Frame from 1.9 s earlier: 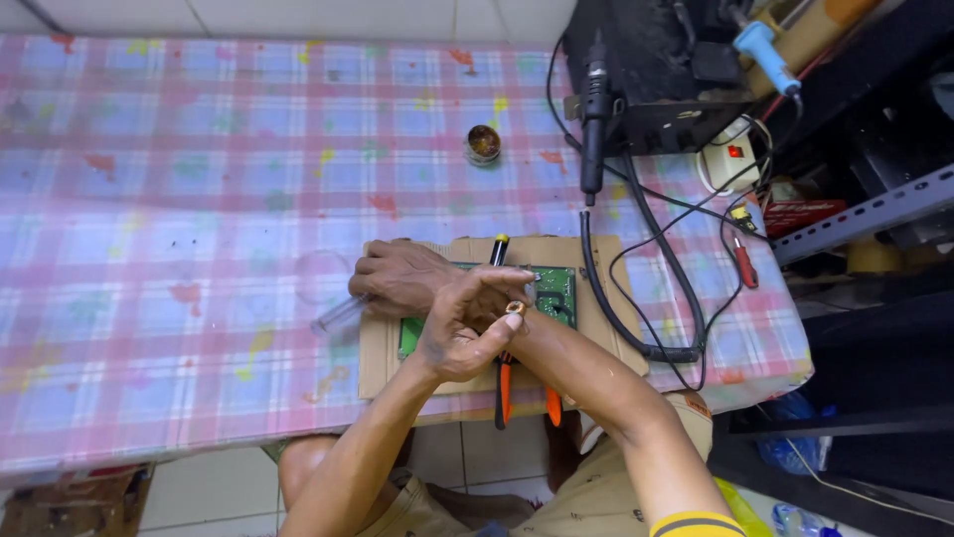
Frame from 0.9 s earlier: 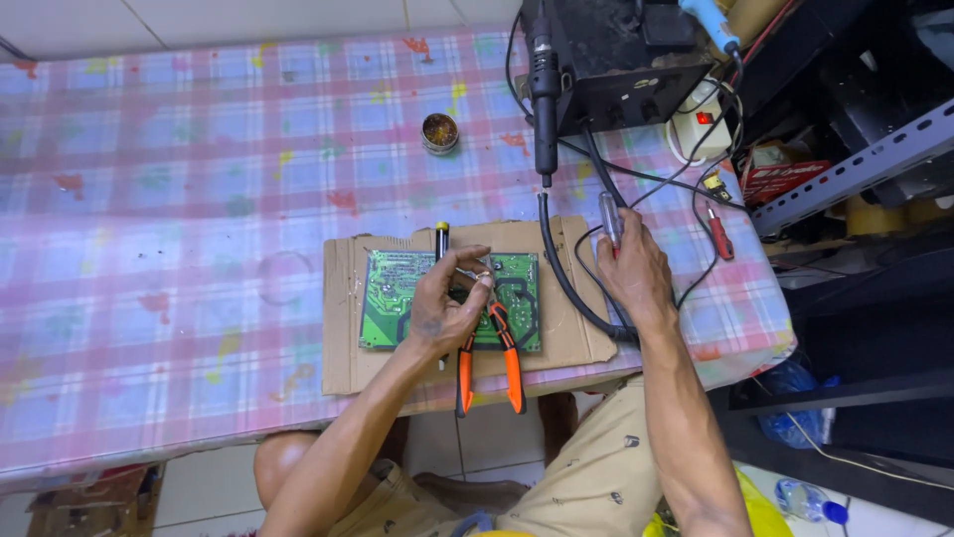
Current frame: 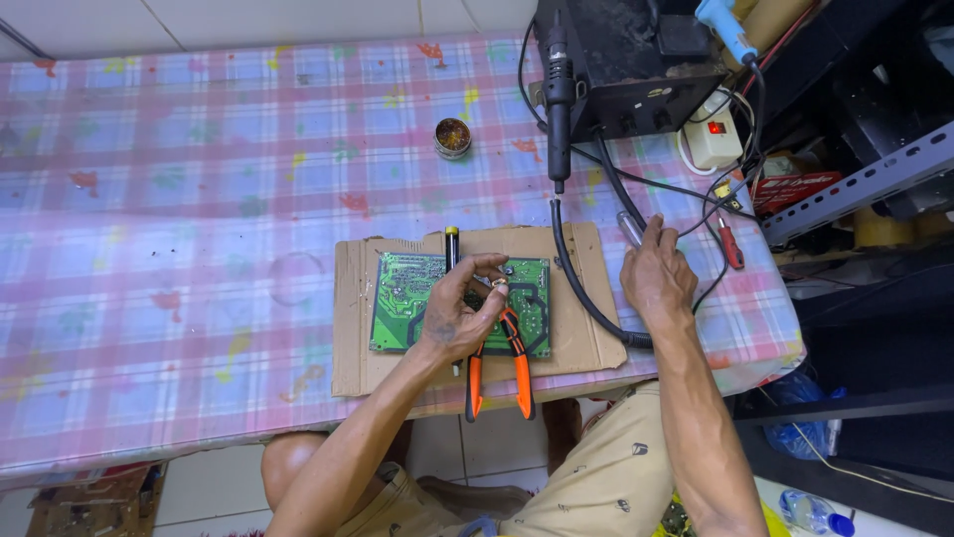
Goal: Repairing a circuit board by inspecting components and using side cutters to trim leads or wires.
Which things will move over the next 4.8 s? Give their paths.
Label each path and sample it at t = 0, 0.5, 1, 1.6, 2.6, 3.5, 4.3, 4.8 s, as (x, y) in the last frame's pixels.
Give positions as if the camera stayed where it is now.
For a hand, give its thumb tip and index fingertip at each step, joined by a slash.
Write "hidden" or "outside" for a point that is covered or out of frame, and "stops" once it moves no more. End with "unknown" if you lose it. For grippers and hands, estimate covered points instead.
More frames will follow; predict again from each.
small copper-wound toroid coil: (499, 282) (499, 283) (502, 285) (495, 286) (496, 284) (500, 285) (468, 256) (467, 251)
clear-handled tester screwdriver with red band: (638, 243) (646, 248) (631, 276) stops
small yellow and black transformer: (726, 194) (726, 194) (725, 202) (707, 192) (723, 186) (672, 29) stops
left hand: (500, 288)/(504, 257) (499, 289)/(503, 258) (505, 292)/(511, 262) (499, 292)/(501, 263) (499, 290)/(503, 263) (502, 289)/(505, 263) (469, 267)/(461, 236) (474, 263)/(453, 224)
right hand: (629, 253)/(658, 220) (630, 263)/(636, 219) (745, 200)/(756, 180) (708, 189)/(719, 181) (717, 190)/(731, 173) (688, 39)/(678, 12) (488, 254)/(487, 218) (472, 260)/(471, 253)

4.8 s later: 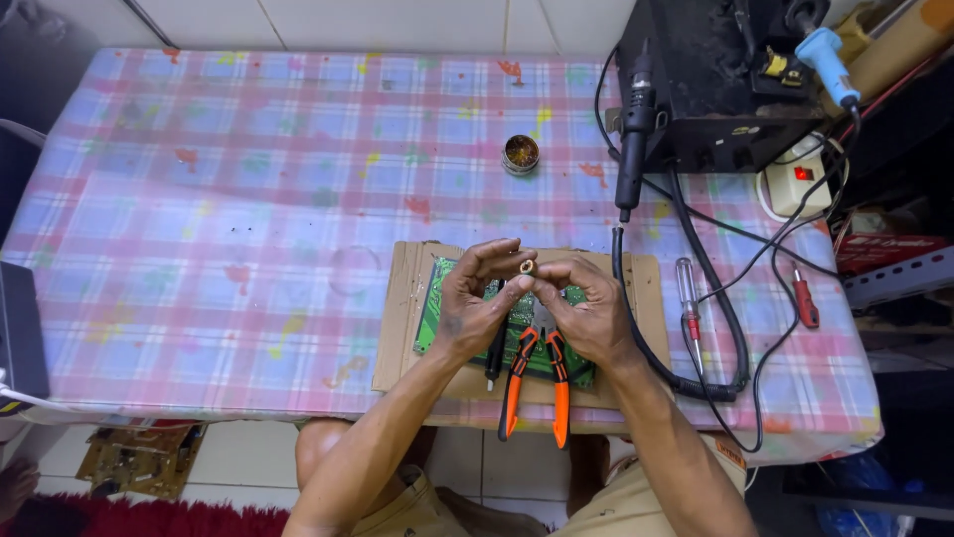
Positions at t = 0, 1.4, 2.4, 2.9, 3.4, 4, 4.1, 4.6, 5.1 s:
small copper-wound toroid coil: (528, 267) (502, 266) (508, 269) (514, 275) (518, 283) (520, 282) (526, 284) (520, 281) (455, 240)
left hand: (532, 280)/(518, 239) (507, 280)/(496, 252) (513, 277)/(504, 254) (519, 284)/(509, 266) (524, 293)/(514, 273) (527, 292)/(519, 274) (529, 290)/(525, 273) (526, 292)/(520, 273) (460, 245)/(448, 237)
right hand: (531, 277)/(531, 270) (517, 277)/(514, 268) (518, 276)/(510, 248) (531, 267)/(522, 265) (534, 279)/(525, 277) (538, 278)/(530, 281) (563, 283)/(564, 301) (742, 244)/(699, 279) (878, 255)/(834, 271)

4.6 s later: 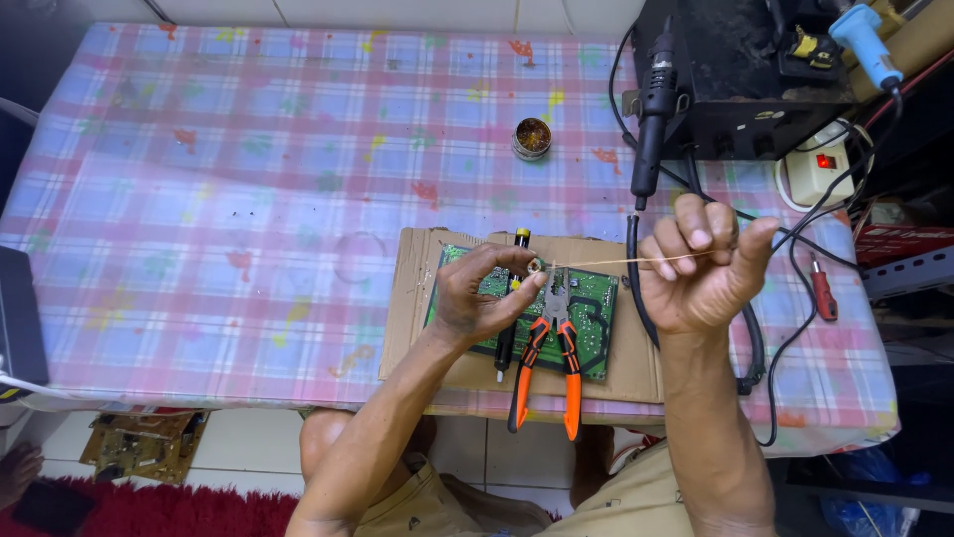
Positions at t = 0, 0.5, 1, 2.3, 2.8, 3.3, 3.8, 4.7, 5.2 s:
small copper-wound toroid coil: (535, 265) (467, 223) (498, 232) (514, 260) stops
left hand: (542, 277)/(535, 257) (472, 228)/(460, 220) (500, 245)/(489, 226) (512, 256)/(517, 255) (520, 264)/(526, 263) (511, 261)/(521, 259) (517, 263)/(522, 260) (510, 262)/(517, 259) (517, 259)/(522, 260)
right hand: (777, 225)/(726, 263) (931, 236)/(880, 254) (619, 294)/(653, 191) (534, 277)/(526, 271) (536, 278)/(530, 277) (537, 284)/(529, 279) (541, 284)/(532, 280) (529, 279)/(518, 279) (534, 288)/(529, 282)

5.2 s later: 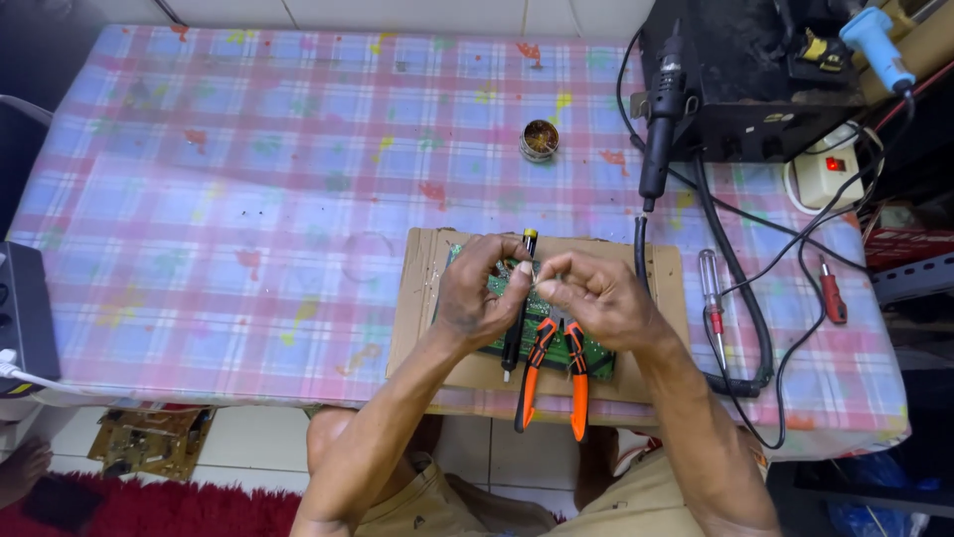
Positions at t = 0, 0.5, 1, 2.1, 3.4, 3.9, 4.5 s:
small copper-wound toroid coil: (523, 264) (524, 264) (525, 259) (479, 248) (549, 267) (543, 260) (546, 255)
left hand: (524, 261)/(528, 262) (524, 264)/(529, 263) (519, 263)/(528, 259) (478, 246)/(477, 244) (548, 272)/(545, 226) (544, 270)/(545, 243) (543, 265)/(545, 240)
right hand: (541, 291)/(535, 285) (549, 270)/(546, 271) (569, 256)/(564, 250) (598, 245)/(592, 241) (601, 240)/(576, 219) (570, 260)/(560, 251) (562, 264)/(553, 239)

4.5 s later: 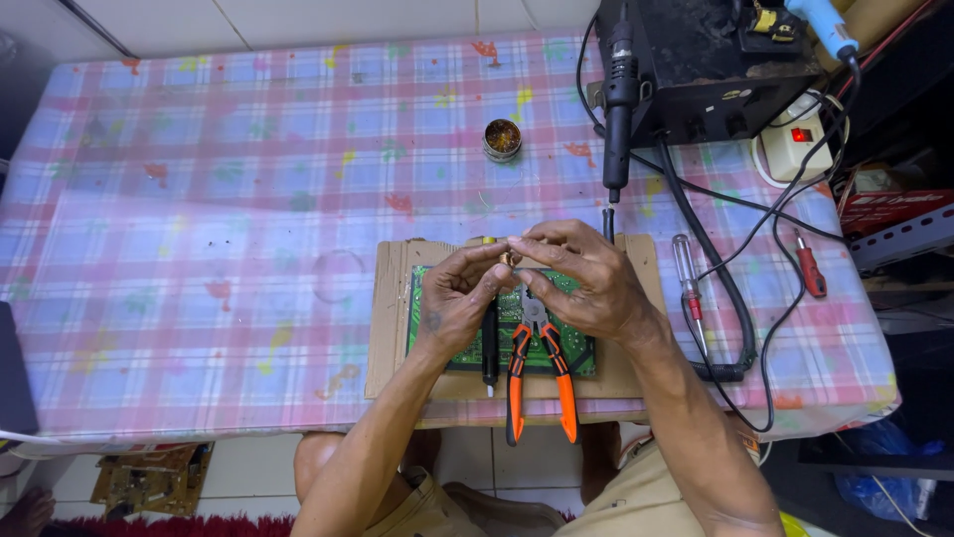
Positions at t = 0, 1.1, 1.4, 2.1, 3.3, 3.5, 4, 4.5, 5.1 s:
left hand: (508, 269)/(508, 244) (501, 267)/(500, 243) (500, 266)/(498, 243) (505, 270)/(498, 222) (511, 283)/(475, 222) (511, 281)/(476, 219) (505, 274)/(491, 224) (495, 263)/(500, 242) (502, 266)/(504, 238)
right hand: (523, 268)/(509, 244) (517, 262)/(506, 255) (517, 266)/(508, 262) (517, 268)/(516, 238) (529, 266)/(527, 262) (534, 264)/(526, 259) (522, 271)/(523, 270) (517, 265)/(500, 252) (515, 263)/(508, 258)

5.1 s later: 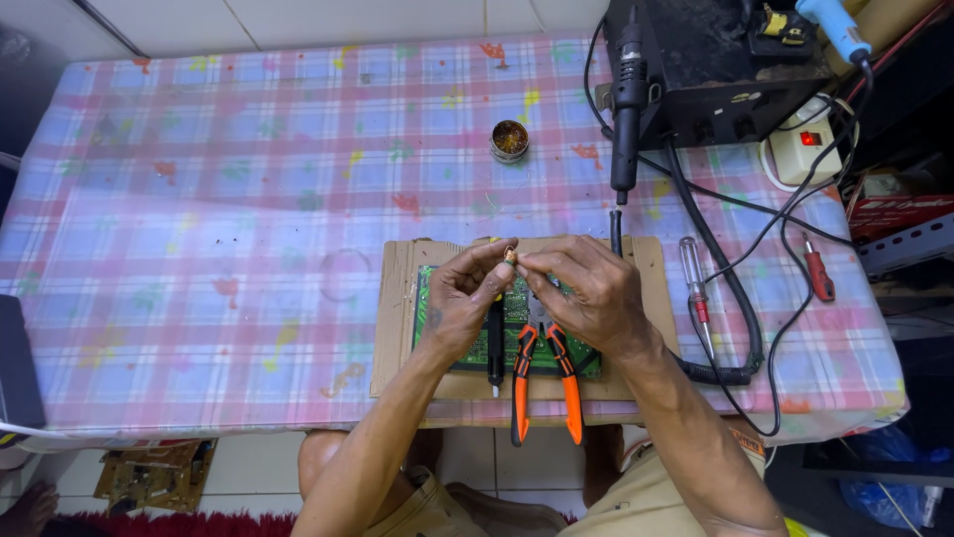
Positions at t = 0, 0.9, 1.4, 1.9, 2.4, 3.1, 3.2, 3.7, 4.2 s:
small copper-wound toroid coil: (510, 257) (516, 263) (517, 272) (506, 259) (507, 258) (510, 259) (512, 259) (520, 271) (485, 250)
left hand: (508, 267)/(510, 239) (516, 275)/(501, 230) (513, 281)/(500, 230) (502, 270)/(505, 244) (504, 270)/(504, 244) (511, 269)/(505, 239) (512, 270)/(504, 239) (519, 278)/(498, 227) (482, 260)/(484, 232)
right hand: (521, 264)/(515, 258) (539, 261)/(525, 234) (543, 265)/(534, 281) (530, 275)/(521, 245) (526, 268)/(526, 266) (515, 272)/(507, 235) (520, 267)/(512, 229) (534, 264)/(522, 261) (571, 280)/(608, 300)

